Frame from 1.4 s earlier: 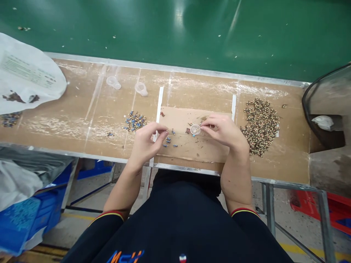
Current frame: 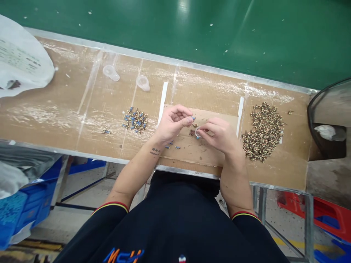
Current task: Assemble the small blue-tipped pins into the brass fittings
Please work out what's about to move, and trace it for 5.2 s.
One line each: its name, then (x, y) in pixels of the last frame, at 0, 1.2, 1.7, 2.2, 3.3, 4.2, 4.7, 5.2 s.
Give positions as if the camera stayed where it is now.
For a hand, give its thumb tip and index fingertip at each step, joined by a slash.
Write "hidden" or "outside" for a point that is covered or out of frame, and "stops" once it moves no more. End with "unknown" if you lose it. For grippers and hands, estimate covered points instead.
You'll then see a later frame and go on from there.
thin wooden toothpick: hidden (212, 128) (211, 127) (224, 128) hidden hidden hidden hidden
small blue-tipped pin: (194, 118) (201, 127) (200, 127) (199, 126) (194, 119) (194, 120) (198, 122) (203, 127)
small brass fitting: hidden hidden hidden hidden hidden (271, 107) (231, 122) (212, 127)
left hand: (195, 120)/(191, 116) (203, 128)/(200, 126) (203, 128)/(201, 127) (202, 128)/(198, 125) (195, 122)/(190, 118) (196, 121)/(192, 119) (200, 123)/(196, 121) (205, 129)/(201, 126)
right hand: (197, 129)/(199, 134) (221, 123)/(218, 129) (219, 124)/(217, 129) (231, 124)/(230, 130) (252, 115)/(247, 111) (269, 108)/(271, 107) (232, 123)/(235, 119) (211, 127)/(217, 120)

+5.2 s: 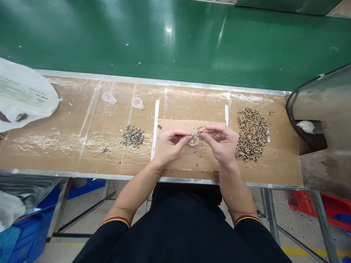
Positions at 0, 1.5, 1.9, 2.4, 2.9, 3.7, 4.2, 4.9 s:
small blue-tipped pin: (192, 136) (195, 140) (194, 138) (194, 138) (193, 138) (193, 143) (145, 133) hidden
small brass fitting: (199, 134) (197, 139) (197, 137) (196, 137) (196, 137) (195, 141) (147, 132) hidden
left hand: (194, 137)/(191, 135) (192, 142)/(195, 145) (195, 143)/(195, 132) (194, 141)/(196, 138) (194, 140)/(194, 139) (193, 144)/(195, 145) (147, 134)/(145, 136) (165, 152)/(169, 151)
right hand: (198, 135)/(203, 128) (195, 141)/(196, 140) (197, 138)/(199, 130) (196, 138)/(194, 139) (196, 137)/(193, 139) (193, 140)/(192, 142) (218, 124)/(215, 121) (201, 136)/(198, 131)

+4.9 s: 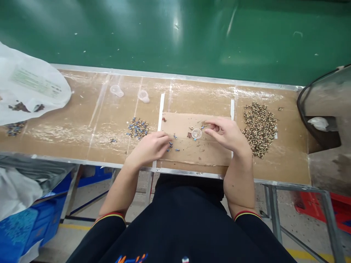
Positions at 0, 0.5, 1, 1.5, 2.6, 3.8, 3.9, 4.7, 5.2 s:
thin wooden toothpick: hidden (200, 130) (197, 132) (210, 127) (210, 128) hidden hidden hidden hidden
small blue-tipped pin: hidden (174, 136) (190, 126) (195, 127) (193, 128) (187, 121) (188, 122) (191, 127) (195, 131)
small brass fitting: hidden hidden hidden hidden hidden hidden (239, 115) (216, 116) (199, 131)
left hand: (169, 144)/(173, 144) (170, 141)/(170, 144) (192, 125)/(189, 126) (196, 128)/(194, 128) (194, 129)/(191, 129) (190, 125)/(186, 122) (191, 126)/(186, 123) (193, 129)/(190, 126) (197, 132)/(195, 131)
right hand: (205, 130)/(203, 125) (199, 129)/(197, 130) (198, 134)/(198, 137) (218, 125)/(217, 128) (213, 124)/(213, 128) (242, 115)/(242, 113) (239, 115)/(239, 113) (218, 118)/(213, 116) (199, 132)/(206, 130)

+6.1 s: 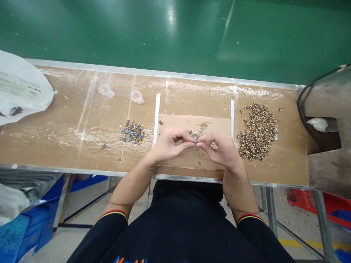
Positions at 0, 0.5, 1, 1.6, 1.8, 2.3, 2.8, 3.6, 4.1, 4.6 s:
small blue-tipped pin: (195, 143) (195, 145) (197, 140) (195, 135) (195, 136) stops
small brass fitting: (197, 142) (197, 144) (199, 138) (199, 135) (199, 135) (197, 139) (196, 139) (196, 134) (198, 135) (197, 138)
left hand: (198, 144)/(195, 145) (196, 147)/(194, 148) (198, 143)/(196, 141) (198, 139)/(198, 135) (196, 138)/(197, 137) (195, 141)/(198, 141) (194, 141)/(197, 142) (195, 134)/(193, 139) (196, 139)/(197, 138) (196, 139)/(196, 141)
right hand: (195, 144)/(204, 148) (196, 145)/(205, 149) (198, 140)/(198, 140) (200, 137)/(197, 136) (198, 138)/(196, 138) (197, 140)/(195, 141) (195, 141)/(195, 142) (199, 134)/(194, 131) (197, 136)/(194, 137) (197, 137)/(192, 139)

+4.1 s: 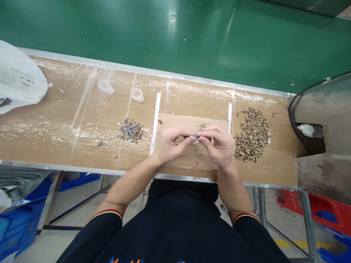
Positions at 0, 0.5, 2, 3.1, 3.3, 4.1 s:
small blue-tipped pin: (195, 136) (194, 138) (126, 130) hidden hidden hidden
small brass fitting: (198, 135) (197, 138) (128, 129) hidden hidden hidden
left hand: (196, 139)/(197, 138) (195, 139)/(195, 141) (124, 131)/(121, 138) (185, 133)/(185, 136) (189, 130)/(185, 127) (193, 131)/(194, 131)
right hand: (197, 136)/(194, 136) (197, 138)/(192, 139) (217, 127)/(210, 125) (198, 135)/(196, 137) (194, 140)/(193, 142) (210, 134)/(207, 133)

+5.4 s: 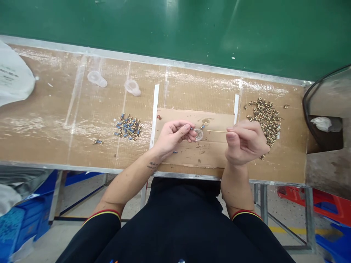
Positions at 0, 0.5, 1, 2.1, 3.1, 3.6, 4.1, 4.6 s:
small brass fitting: hidden hidden hidden (207, 130) (203, 126) (205, 128) (199, 130) (196, 131)
left hand: (194, 125)/(194, 128) (188, 123)/(186, 118) (189, 128)/(185, 125) (192, 133)/(189, 129) (192, 133)/(190, 130) (193, 132)/(189, 129) (193, 133)/(189, 131) (195, 134)/(192, 133)
right hand: (226, 133)/(222, 131) (197, 140)/(194, 141) (254, 110)/(252, 106) (205, 132)/(207, 131) (208, 129)/(199, 128) (204, 130)/(203, 127) (196, 132)/(199, 131) (194, 133)/(195, 133)

